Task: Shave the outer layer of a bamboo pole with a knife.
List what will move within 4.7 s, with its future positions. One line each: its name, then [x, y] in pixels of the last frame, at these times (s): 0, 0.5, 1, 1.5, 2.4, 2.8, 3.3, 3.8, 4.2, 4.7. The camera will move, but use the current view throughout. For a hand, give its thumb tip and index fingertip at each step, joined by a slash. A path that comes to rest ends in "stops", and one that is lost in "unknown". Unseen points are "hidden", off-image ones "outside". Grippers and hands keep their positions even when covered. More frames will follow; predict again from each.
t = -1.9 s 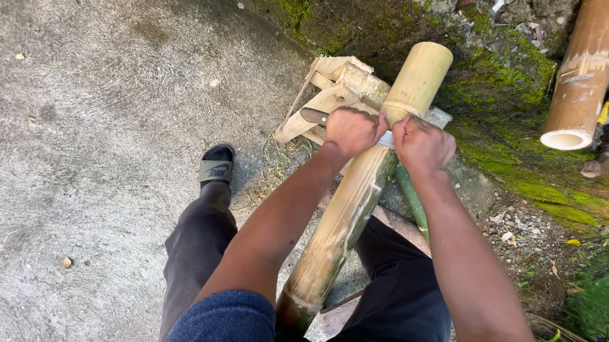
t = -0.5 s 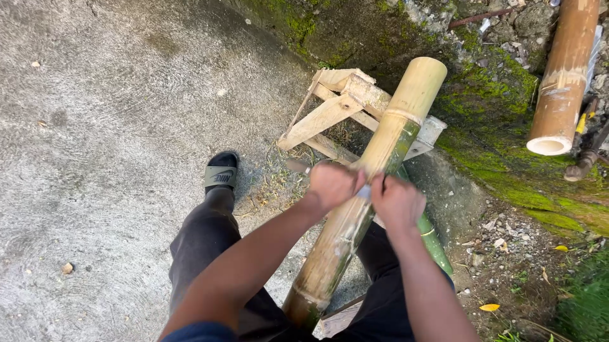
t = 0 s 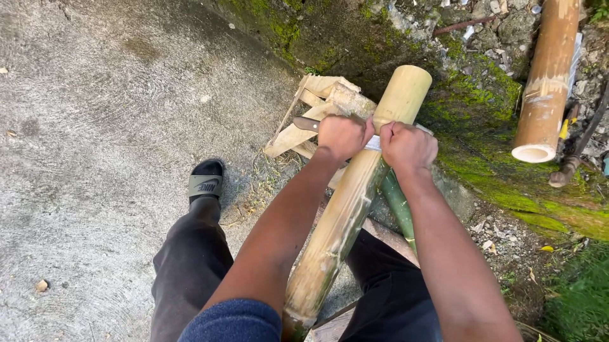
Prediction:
long knife with wooden handle: [368, 141] [368, 144] [366, 147] [366, 149] [367, 154] [358, 176] [351, 183] [353, 187] stops
left hand: [372, 119]/[352, 141] [371, 124]/[350, 148] [369, 128]/[348, 151] [369, 130]/[350, 151] [370, 135]/[350, 154] [360, 160]/[336, 180] [354, 165]/[333, 184] [354, 166]/[334, 185] [352, 173]/[333, 192] [355, 173]/[335, 192]
right hand: [390, 121]/[393, 134] [389, 125]/[391, 139] [387, 129]/[390, 143] [386, 131]/[390, 146] [387, 139]/[390, 153] [380, 164]/[383, 180] [375, 168]/[377, 186] [376, 170]/[379, 185] [372, 176]/[375, 191] [372, 173]/[377, 194]

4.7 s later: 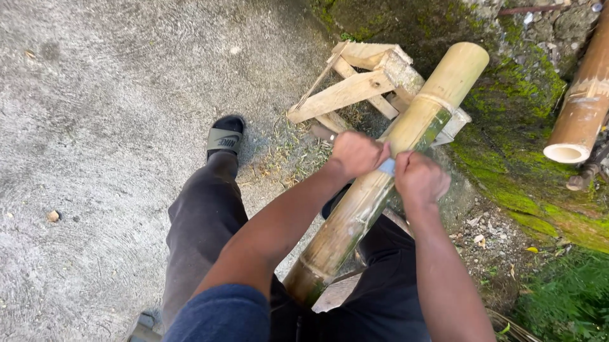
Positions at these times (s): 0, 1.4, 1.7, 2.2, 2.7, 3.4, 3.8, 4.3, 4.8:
long knife with wooden handle: [383, 164] [355, 201] [377, 159] [350, 190] [375, 155] [384, 144] [362, 172] [393, 138] [424, 92]
left hand: [389, 145]/[364, 161] [359, 184]/[336, 197] [384, 141]/[358, 153] [357, 172]/[333, 184] [380, 135]/[357, 148] [391, 127]/[369, 139] [366, 155]/[344, 170] [402, 120]/[376, 134] [433, 71]/[409, 88]
right hand: [407, 148]/[406, 170] [377, 189]/[377, 205] [402, 145]/[402, 165] [374, 179]/[375, 195] [398, 141]/[398, 157] [410, 129]/[408, 146] [384, 159]/[386, 176] [421, 120]/[422, 138] [458, 75]/[453, 95]

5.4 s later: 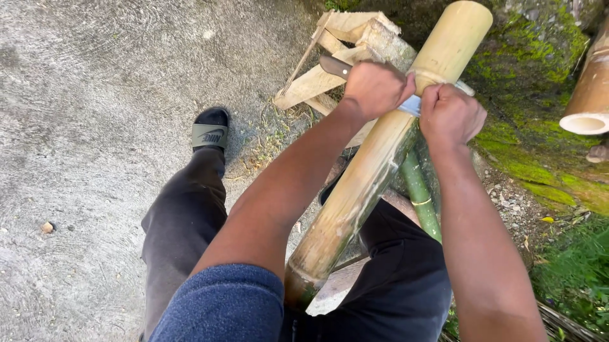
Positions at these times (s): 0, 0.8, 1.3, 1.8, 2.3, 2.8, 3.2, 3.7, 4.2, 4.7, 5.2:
long knife with wooden handle: [404, 103] [424, 78] [410, 93] [416, 86] [409, 97] [405, 101] [410, 94] [407, 96] [396, 94] [402, 87] [397, 92]
left hand: [414, 76]/[384, 100] [437, 48]/[405, 73] [422, 63]/[393, 81] [424, 62]/[390, 82] [421, 70]/[388, 89] [413, 78]/[384, 98] [418, 67]/[387, 88] [416, 70]/[383, 95] [409, 105]/[390, 89] [409, 101]/[392, 83] [406, 108]/[392, 90]
right hand: [438, 84]/[434, 100] [465, 63]/[455, 77] [446, 75]/[442, 95] [453, 67]/[444, 84] [442, 77]/[440, 101] [439, 82]/[434, 107] [444, 76]/[441, 96] [444, 79]/[438, 103] [429, 80]/[434, 107] [415, 105]/[432, 102] [413, 109]/[428, 112]

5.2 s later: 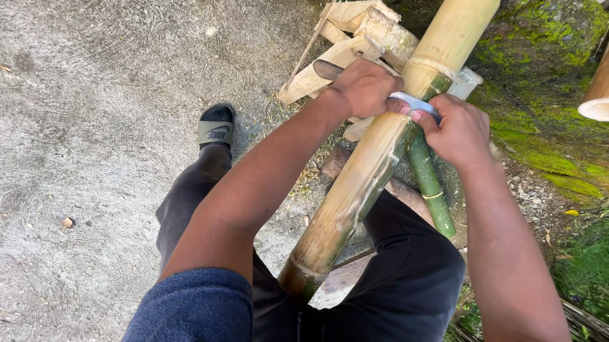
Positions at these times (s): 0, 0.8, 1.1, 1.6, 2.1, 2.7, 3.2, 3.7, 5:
long knife with wooden handle: [398, 97] [391, 115] [393, 111] [393, 113] [393, 112] [396, 105] [388, 116] [391, 114] [393, 115]
left hand: [407, 113]/[393, 95] [400, 130]/[381, 113] [399, 129]/[384, 115] [399, 126]/[385, 113] [400, 128]/[388, 116] [402, 119]/[387, 105] [395, 132]/[386, 117] [398, 129]/[384, 118] [401, 131]/[380, 119]
right hand: [414, 114]/[430, 116] [407, 132]/[422, 131] [407, 128]/[423, 130] [408, 128]/[422, 130] [406, 126]/[425, 132] [412, 121]/[425, 123] [404, 131]/[419, 134] [406, 129]/[422, 130] [410, 130]/[424, 135]

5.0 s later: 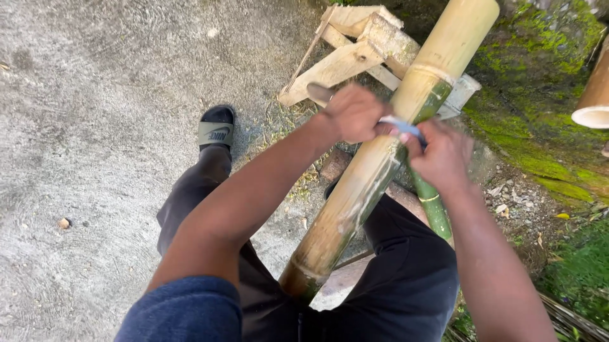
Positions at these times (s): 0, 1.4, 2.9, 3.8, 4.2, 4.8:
long knife with wooden handle: [388, 121] [384, 126] [389, 124] [379, 139] [376, 146] [376, 149]
left hand: [396, 137]/[376, 124] [391, 141]/[384, 125] [392, 136]/[378, 125] [386, 153]/[369, 138] [382, 160]/[363, 144] [381, 162]/[362, 148]
right hand: [405, 135]/[418, 141] [401, 140]/[417, 142] [400, 140]/[416, 145] [392, 153]/[405, 153] [389, 158]/[403, 161] [387, 162]/[401, 164]

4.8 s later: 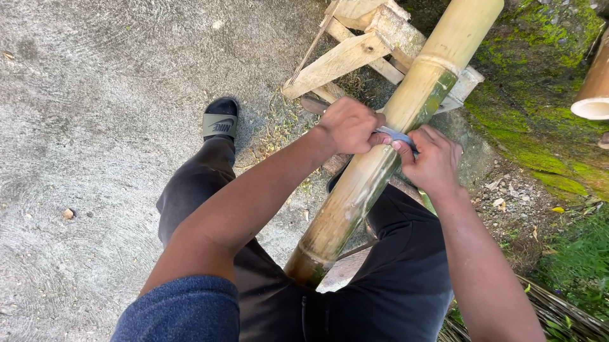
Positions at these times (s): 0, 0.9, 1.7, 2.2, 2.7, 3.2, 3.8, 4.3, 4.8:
long knife with wooden handle: [383, 130] [371, 154] [359, 177] [347, 198] [250, 81] [433, 117] [474, 152] [465, 150] [464, 152]
left hand: [389, 143]/[370, 129] [374, 167]/[358, 152] [358, 186]/[345, 176] [349, 203]/[346, 193] [249, 81]/[261, 87] [428, 148]/[409, 142] [401, 138]/[377, 106] [405, 128]/[380, 110] [399, 134]/[378, 110]
right hand: [395, 143]/[409, 145] [383, 165]/[395, 166] [371, 189]/[385, 193] [380, 219]/[409, 198] [383, 206]/[394, 193] [401, 197]/[407, 176] [456, 192]/[443, 186] [447, 195]/[435, 181] [450, 194]/[431, 195]

